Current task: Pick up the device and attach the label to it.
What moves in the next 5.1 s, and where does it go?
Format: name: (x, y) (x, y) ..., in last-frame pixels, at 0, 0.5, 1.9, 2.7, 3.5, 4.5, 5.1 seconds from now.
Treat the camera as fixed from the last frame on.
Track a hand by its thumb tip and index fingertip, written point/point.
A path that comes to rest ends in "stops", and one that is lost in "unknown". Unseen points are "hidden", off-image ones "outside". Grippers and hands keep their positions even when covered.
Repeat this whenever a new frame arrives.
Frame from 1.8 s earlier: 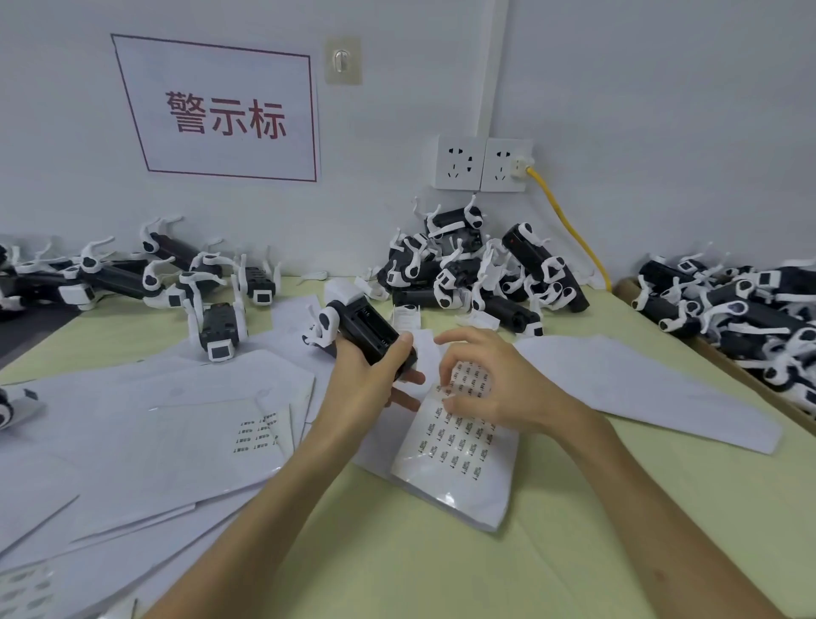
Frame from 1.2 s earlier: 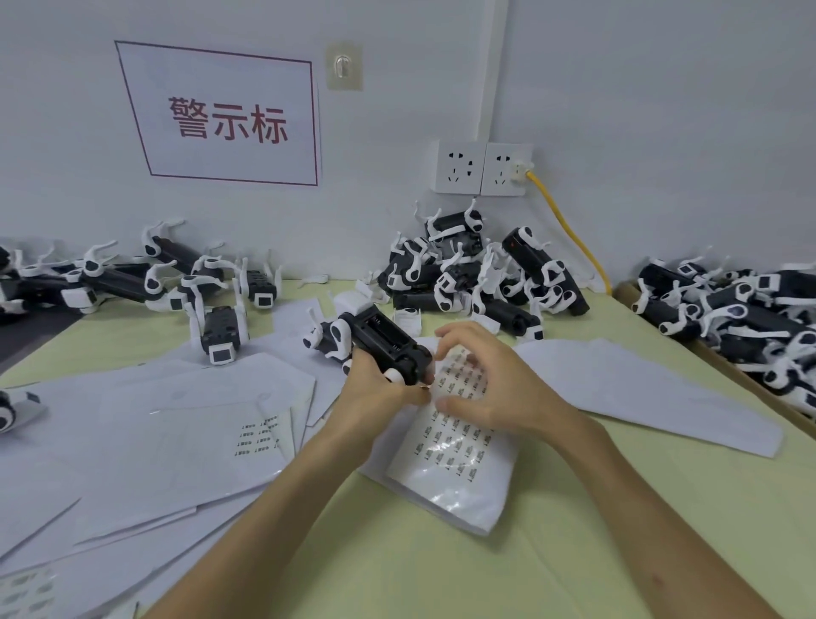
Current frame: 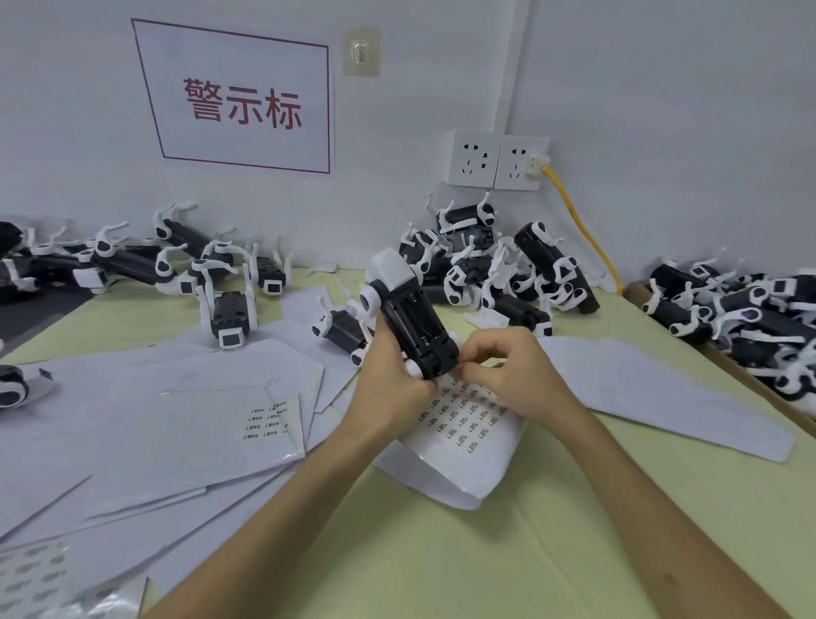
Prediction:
black and white robot dog toy: (414, 322) (417, 324) (407, 331) (406, 334) (408, 336) (382, 304) (405, 313)
glossy white sheet of small labels: (463, 421) (467, 424) (462, 437) (463, 440) (464, 440) (466, 428) (466, 428)
left hand: (441, 373)/(425, 321) (442, 379)/(430, 326) (445, 387)/(423, 337) (448, 389)/(424, 345) (439, 396)/(418, 343) (444, 343)/(413, 307) (467, 366)/(434, 319)
right hand: (454, 372)/(455, 373) (458, 371)/(453, 368) (461, 369)/(456, 371) (470, 400)/(463, 382) (463, 369)/(465, 370) (475, 366)/(468, 339) (472, 363)/(470, 345)

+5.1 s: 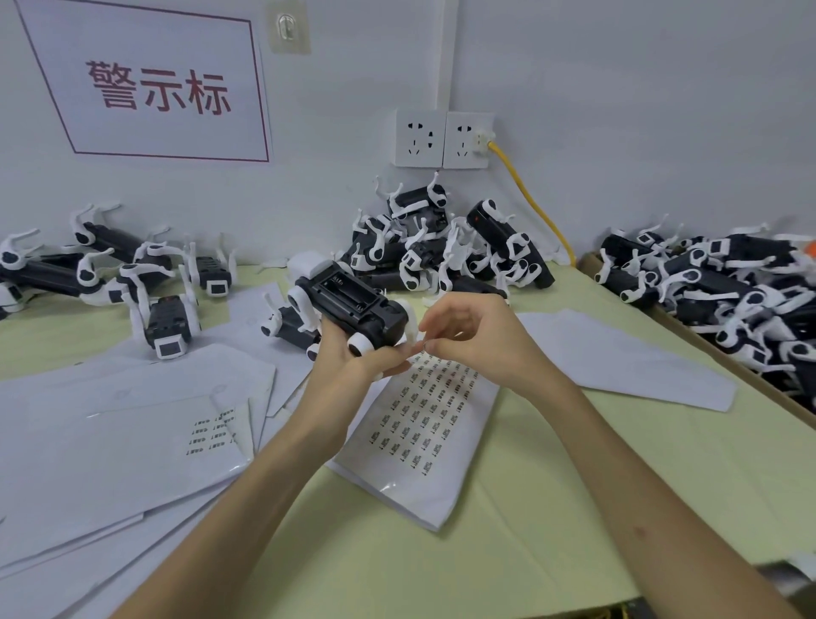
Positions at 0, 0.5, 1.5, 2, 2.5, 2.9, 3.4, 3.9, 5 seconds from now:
black and white robot dog toy: (351, 303) (330, 294) (329, 295) (375, 285) (420, 277) (418, 314) (371, 286) (383, 296) (397, 301)
left hand: (419, 352)/(383, 306) (396, 342)/(362, 298) (342, 280)/(370, 280) (371, 288)/(403, 279) (355, 300)/(370, 322) (378, 296)/(419, 320) (362, 302)/(397, 314) (389, 309)/(407, 302) (413, 327)/(407, 294)
right hand: (428, 348)/(424, 330) (417, 324)/(414, 327) (455, 277)/(456, 276) (394, 330)/(425, 255) (454, 271)/(482, 240) (455, 275)/(447, 261) (517, 238)/(462, 264) (440, 283)/(431, 292) (424, 292)/(421, 301)

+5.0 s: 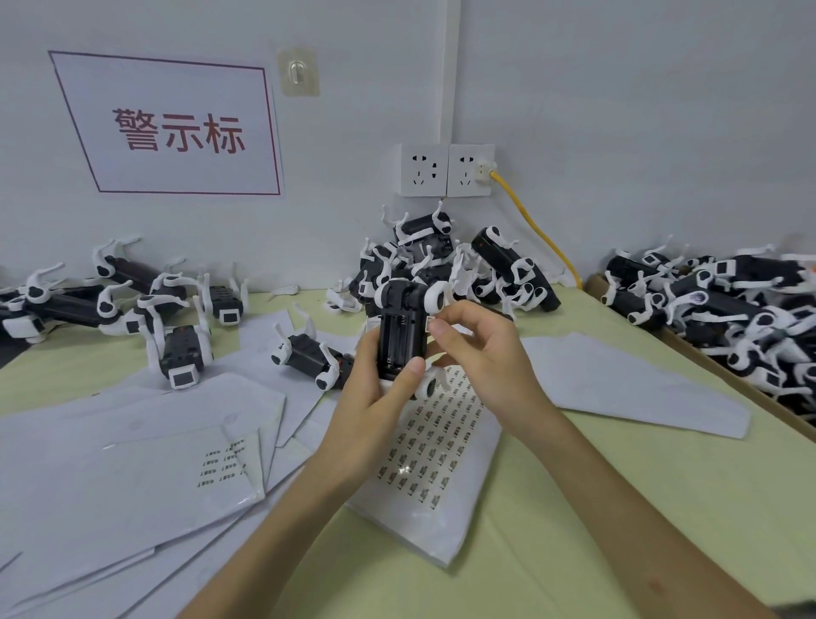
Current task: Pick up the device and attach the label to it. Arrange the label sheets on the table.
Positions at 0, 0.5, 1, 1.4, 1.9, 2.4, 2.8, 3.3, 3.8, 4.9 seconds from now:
black and white robot dog toy: (403, 332) (404, 333) (405, 337) (404, 339) (422, 350) (417, 347) (395, 338) (406, 364) (612, 170) hidden
black and white robot dog toy: (314, 359) (314, 359) (314, 359) (314, 359) (314, 359) (314, 359) (314, 359) (314, 359) (325, 355) (417, 332)
left hand: (419, 358)/(413, 325) (422, 358)/(415, 324) (424, 363)/(414, 323) (419, 360)/(422, 330) (424, 364)/(439, 338) (413, 356)/(442, 359) (365, 330)/(427, 366) (324, 310)/(396, 357) (354, 385)/(352, 356) (413, 384)/(435, 384)
right hand: (430, 322)/(427, 331) (429, 321)/(429, 329) (429, 328)/(432, 341) (429, 326)/(421, 343) (428, 324)/(437, 354) (433, 324)/(451, 356) (450, 318)/(476, 348) (444, 375)/(431, 353) (634, 261)/(575, 253) (437, 342)/(410, 323)

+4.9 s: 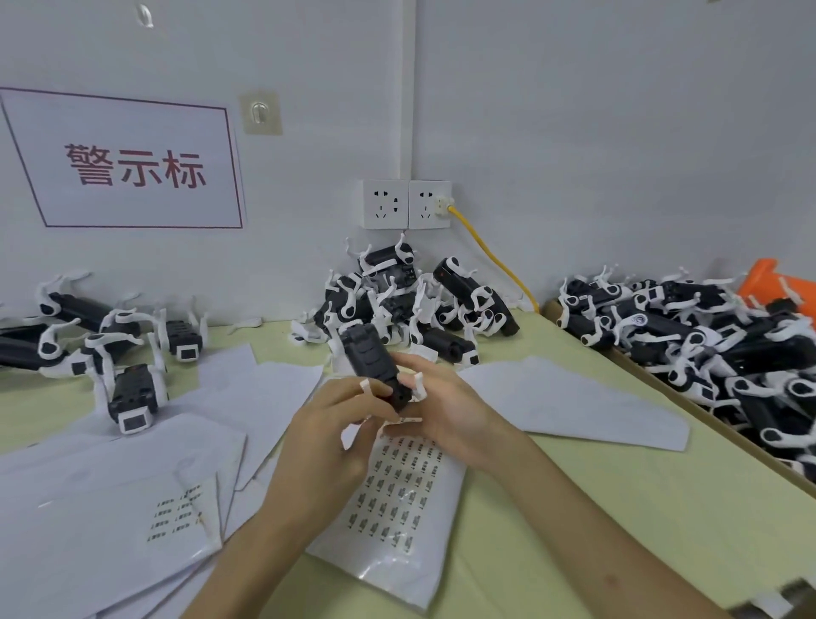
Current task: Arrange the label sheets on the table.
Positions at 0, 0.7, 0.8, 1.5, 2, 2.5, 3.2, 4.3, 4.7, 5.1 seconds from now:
black and white robot dog toy: (375, 368) (344, 378) (337, 384) (339, 401) (356, 390) (414, 373) (389, 383) stops
glossy white sheet of small labels: (395, 491) (395, 491) (395, 491) (395, 491) (395, 491) (402, 496) (369, 492) (364, 502) stops
left hand: (376, 417)/(397, 416) (332, 361)/(299, 336) (343, 372)/(316, 353) (354, 408)/(336, 367) (362, 397)/(334, 362) (385, 455)/(382, 447) (360, 435)/(365, 406) (357, 444)/(368, 404) (366, 426)/(361, 407) (367, 428)/(363, 408)
right hand: (399, 373)/(373, 355) (382, 393)/(372, 358) (378, 397)/(367, 362) (373, 401)/(351, 375) (394, 385)/(387, 358) (434, 369)/(431, 355) (381, 443)/(366, 430) (371, 450)/(371, 430) (374, 438)/(367, 428) (372, 443)/(374, 437)

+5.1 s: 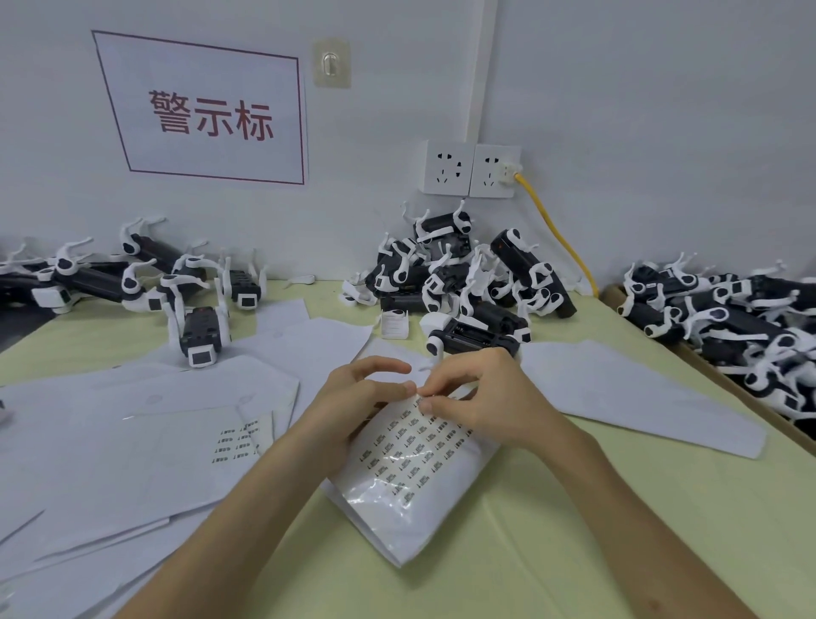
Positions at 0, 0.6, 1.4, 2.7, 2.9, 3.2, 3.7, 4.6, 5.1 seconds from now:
left hand: (417, 389)/(413, 370) (411, 381)/(406, 363) (410, 381)/(410, 368) (423, 357)/(428, 370) (424, 360)/(434, 371) (418, 357)/(435, 351) (420, 355)/(435, 356) (415, 358)/(424, 371) (426, 349)/(432, 370)
right hand: (421, 404)/(423, 398) (417, 395)/(412, 385) (419, 399)/(417, 393) (432, 362)/(431, 362) (435, 359)/(436, 353) (436, 356)/(434, 349) (436, 358)/(438, 359) (419, 367)/(426, 361) (431, 356)/(425, 350)

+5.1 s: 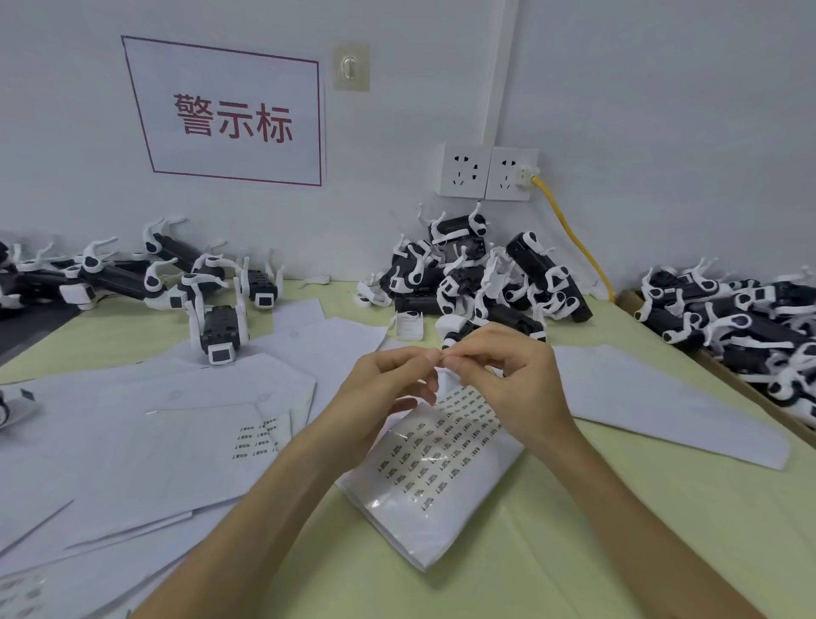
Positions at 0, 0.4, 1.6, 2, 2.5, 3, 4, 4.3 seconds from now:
glossy white sheet of small labels: (436, 456) (436, 456) (436, 456) (438, 450) (432, 456) (432, 456) (427, 433) (429, 440)
left hand: (444, 351)/(450, 372) (435, 355)/(449, 364) (412, 365)/(418, 402) (432, 384)/(418, 421) (416, 411)/(423, 412) (415, 415)/(414, 421) (418, 390)/(422, 393) (415, 401)/(429, 398)
right hand: (448, 358)/(443, 352) (447, 360)/(438, 352) (478, 345)/(474, 293) (472, 357)/(456, 307) (437, 410)/(435, 399) (431, 412)/(429, 394) (450, 389)/(447, 381) (446, 398)/(442, 388)

